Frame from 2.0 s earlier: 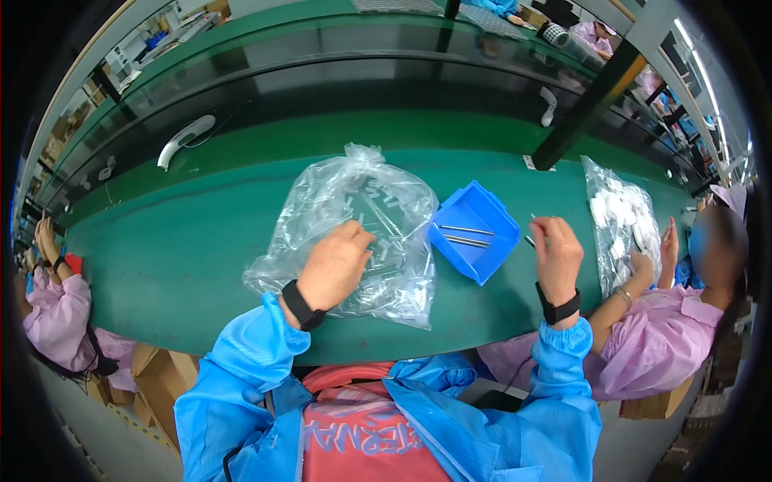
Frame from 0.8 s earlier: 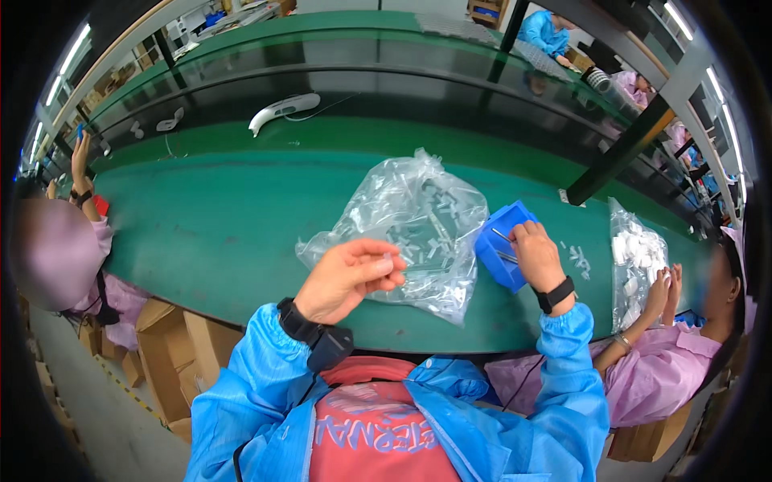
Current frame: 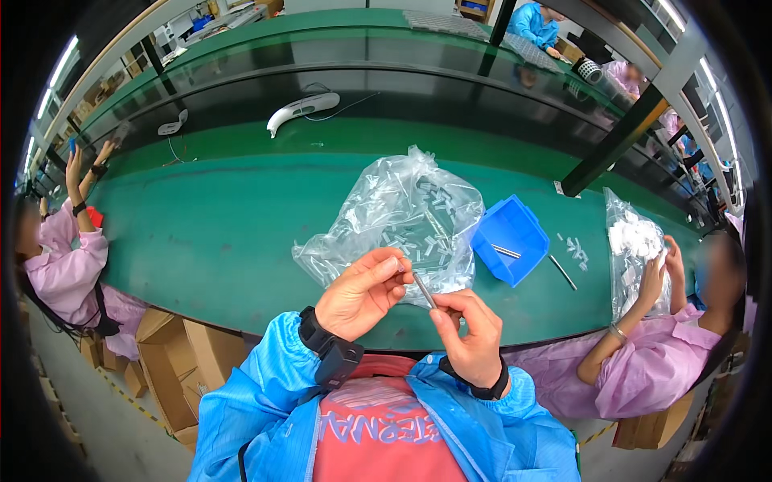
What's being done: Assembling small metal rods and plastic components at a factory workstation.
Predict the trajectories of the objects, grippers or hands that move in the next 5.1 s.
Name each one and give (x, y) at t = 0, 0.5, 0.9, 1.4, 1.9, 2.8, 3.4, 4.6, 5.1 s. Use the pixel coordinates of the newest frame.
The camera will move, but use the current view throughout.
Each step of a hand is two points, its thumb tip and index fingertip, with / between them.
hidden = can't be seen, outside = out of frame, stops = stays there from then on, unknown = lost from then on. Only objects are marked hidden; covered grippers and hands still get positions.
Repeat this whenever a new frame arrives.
thin metal rod: (425, 292) (427, 290) (425, 290) (425, 292) (428, 293) (429, 288) (437, 297) (442, 300) (421, 298)
small clear plastic sleeve: (409, 270) (414, 272) (411, 267) (414, 270) (421, 272) (425, 267) (454, 288) (452, 295) (428, 292)
left hand: (388, 262)/(399, 254) (400, 265)/(408, 255) (410, 276)/(410, 257) (409, 275)/(414, 256) (417, 282)/(423, 261) (426, 290)/(437, 281) (427, 307)/(429, 310) (437, 304)/(441, 306) (415, 304)/(420, 306)
right hand: (436, 312)/(438, 300) (439, 309)/(441, 297) (438, 310)/(441, 298) (436, 313)/(438, 301) (435, 311)/(438, 300) (430, 313)/(430, 302) (459, 293)/(462, 269) (453, 299)/(459, 280) (439, 303)/(437, 288)

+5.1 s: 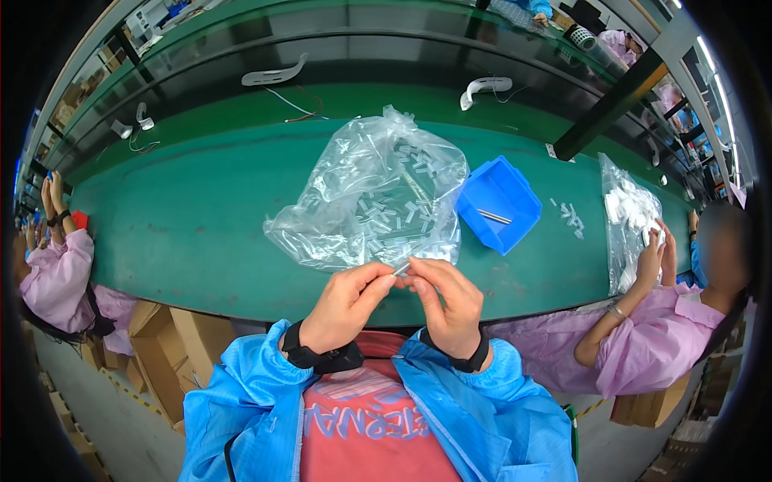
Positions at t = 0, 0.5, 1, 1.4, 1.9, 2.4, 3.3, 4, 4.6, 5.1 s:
thin metal rod: (397, 272) (340, 257) (349, 243) (368, 251) (370, 253) (371, 256) (371, 259) (401, 275) (405, 271) (406, 271)
small clear plastic sleeve: (405, 266) (314, 232) (299, 230) (321, 237) (323, 240) (324, 241) (326, 248) hidden hidden hidden
small clear plastic sleeve: hidden hidden (403, 253) (423, 263) (423, 265) (421, 269) (417, 268) (430, 260) stops
left hand: (391, 280)/(398, 281) (317, 241)/(327, 235) (326, 236)/(335, 230) (353, 244)/(362, 240) (356, 244)/(366, 241) (360, 250)/(367, 247) (364, 254)/(367, 252) (387, 284)/(400, 287) (395, 282)/(410, 279) (395, 282)/(410, 280)
right hand: (418, 278)/(414, 261) (408, 228)/(407, 224) (410, 263)/(409, 250) (427, 271)/(429, 260) (426, 273)/(431, 263) (425, 274)/(432, 268) (421, 276)/(426, 268) (425, 270)/(433, 246) (426, 263)/(432, 238) (425, 266)/(434, 245)

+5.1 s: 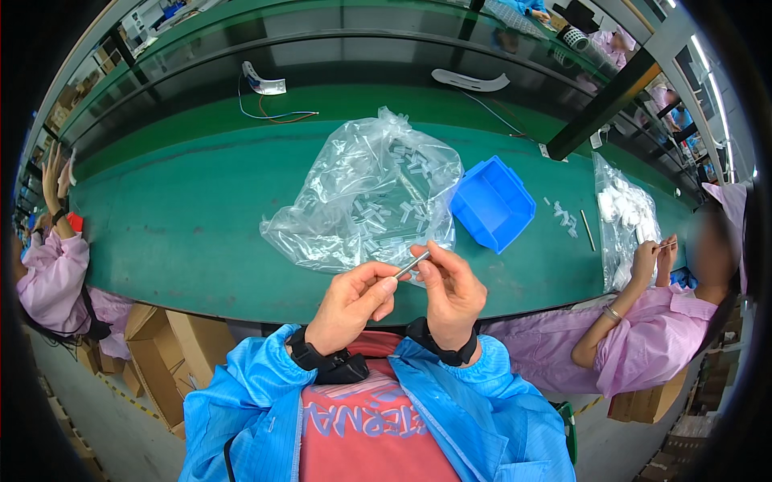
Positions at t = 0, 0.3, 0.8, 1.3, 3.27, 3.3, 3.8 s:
thin metal rod: (402, 271) (406, 270) (401, 268) (406, 282) (567, 237) stops
small clear plastic sleeve: (423, 255) (428, 254) (420, 252) (434, 274) hidden hidden hidden
left hand: (392, 282)/(407, 279) (395, 282)/(408, 278) (388, 280)/(403, 278) (397, 292)/(409, 286) (378, 201)/(384, 186) (377, 204)/(385, 184) (415, 256)/(421, 238)
right hand: (421, 265)/(430, 244) (423, 265)/(433, 245) (420, 267)/(426, 248) (423, 284)/(430, 263) (456, 202)/(455, 188) (457, 201)/(457, 186) (510, 217)/(509, 204)

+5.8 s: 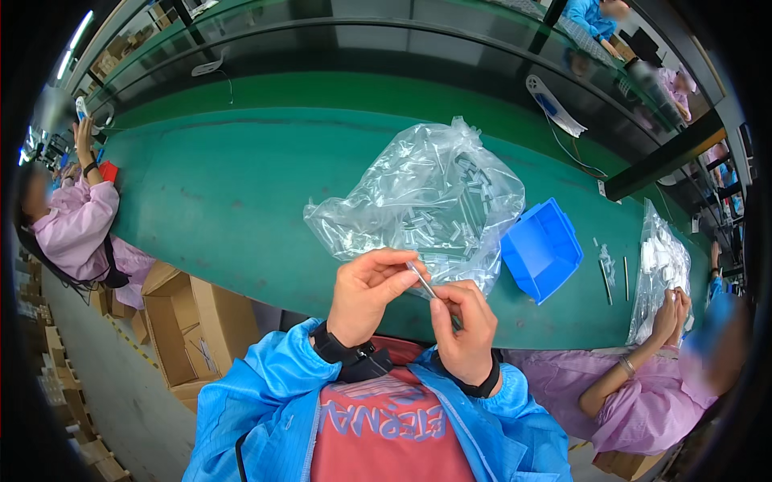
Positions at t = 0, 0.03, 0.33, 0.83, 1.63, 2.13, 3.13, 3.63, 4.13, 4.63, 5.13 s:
thin metal rod: (425, 283) (425, 283) (424, 283) (425, 283) (435, 286) (439, 290) (436, 288) (437, 304) (440, 310) (436, 314) (438, 320)
small clear plastic sleeve: (410, 265) (410, 265) (412, 266) (418, 260) (446, 277) (448, 283) (448, 278) (452, 292) (454, 301) (457, 297) (458, 309)
left hand: (408, 274)/(412, 256) (408, 275)/(413, 257) (408, 276)/(413, 256) (420, 284)/(430, 280) (429, 295)/(440, 295) (431, 300)/(440, 295) (429, 298)/(440, 298) (430, 312)/(441, 325) (434, 310)/(445, 325) (427, 318)/(437, 328) (423, 321)/(437, 340)
right hand: (436, 301)/(439, 291) (436, 301)/(438, 291) (432, 301)/(437, 291) (433, 298)/(439, 286) (455, 284)/(458, 270) (452, 288)/(461, 278) (459, 290)/(459, 276) (439, 299)/(437, 294) (466, 288)/(442, 288) (452, 300)/(434, 303) (464, 308)/(428, 306)

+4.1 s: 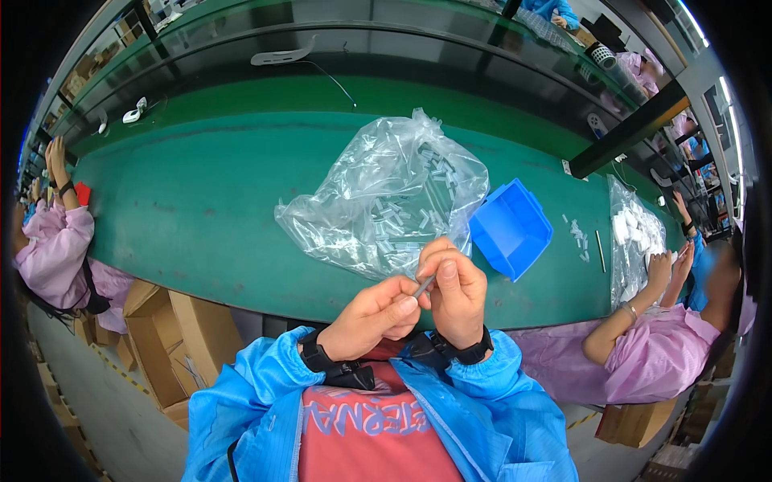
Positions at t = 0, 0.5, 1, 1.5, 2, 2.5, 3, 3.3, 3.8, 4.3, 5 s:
thin metal rod: (416, 293) (413, 297) (415, 302) (408, 304) (401, 300) (392, 292) (393, 290) (389, 292) (387, 285) (331, 269) (370, 251)
small clear plastic sleeve: (428, 282) (431, 278) (434, 289) (425, 288) (412, 287) (400, 286) (406, 273) (403, 274) (399, 276) (334, 250) (325, 226)
left hand: (410, 294)/(423, 308) (404, 302)/(416, 312) (400, 305)/(416, 324) (396, 306)/(404, 329) (389, 301)/(398, 325) (383, 293)/(391, 313) (382, 285)/(392, 302) (381, 291)/(388, 311) (373, 289)/(381, 309) (326, 266)/(342, 271) (356, 245)/(374, 243)
right hand: (439, 267)/(415, 271) (426, 280)/(409, 287) (438, 285)/(403, 288) (412, 293)/(397, 298) (408, 283)/(394, 292) (407, 273)/(390, 269) (396, 277)/(384, 281) (391, 276)/(385, 279) (384, 283)/(381, 280) (440, 231)/(430, 223) (427, 280)/(429, 265)

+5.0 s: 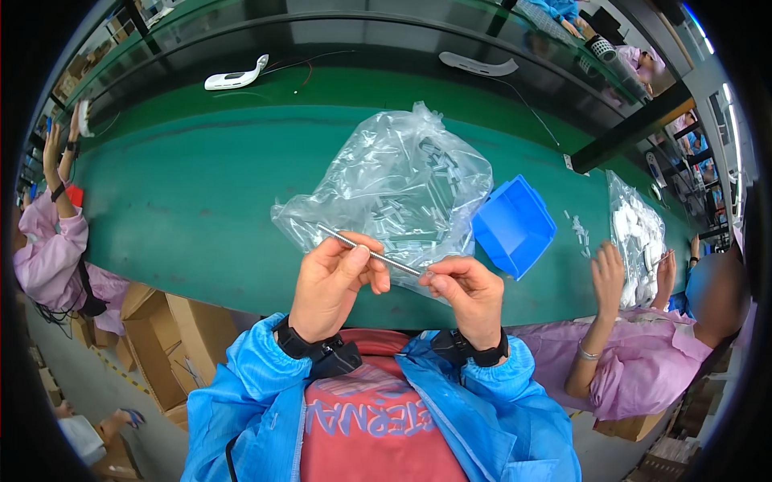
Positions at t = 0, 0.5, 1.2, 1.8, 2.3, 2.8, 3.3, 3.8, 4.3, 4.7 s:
thin metal rod: (372, 253) (392, 263) (383, 266) (384, 269) (410, 293) (412, 295) (457, 288) hidden hidden hidden
small clear plastic sleeve: (324, 228) (346, 240) (343, 250) (340, 255) hidden hidden hidden hidden hidden hidden
small clear plastic sleeve: (425, 275) (439, 283) (425, 281) (429, 279) (434, 283) (432, 280) (489, 271) hidden hidden hidden
left hand: (358, 249)/(376, 245) (386, 262)/(401, 258) (386, 269)/(399, 266) (381, 269)/(395, 265) (391, 300)/(407, 295) (402, 296)/(416, 304) (410, 296)/(426, 283) (368, 273)/(378, 271) (163, 347)/(160, 349) (218, 348)/(212, 361)
right hand: (431, 282)/(432, 266) (438, 289)/(442, 277) (427, 288)/(434, 278) (428, 284)/(436, 276) (434, 288)/(435, 272) (427, 285)/(425, 276) (476, 281)/(467, 276) (569, 240)/(569, 238) (577, 221)/(579, 212) (454, 253)/(455, 242)

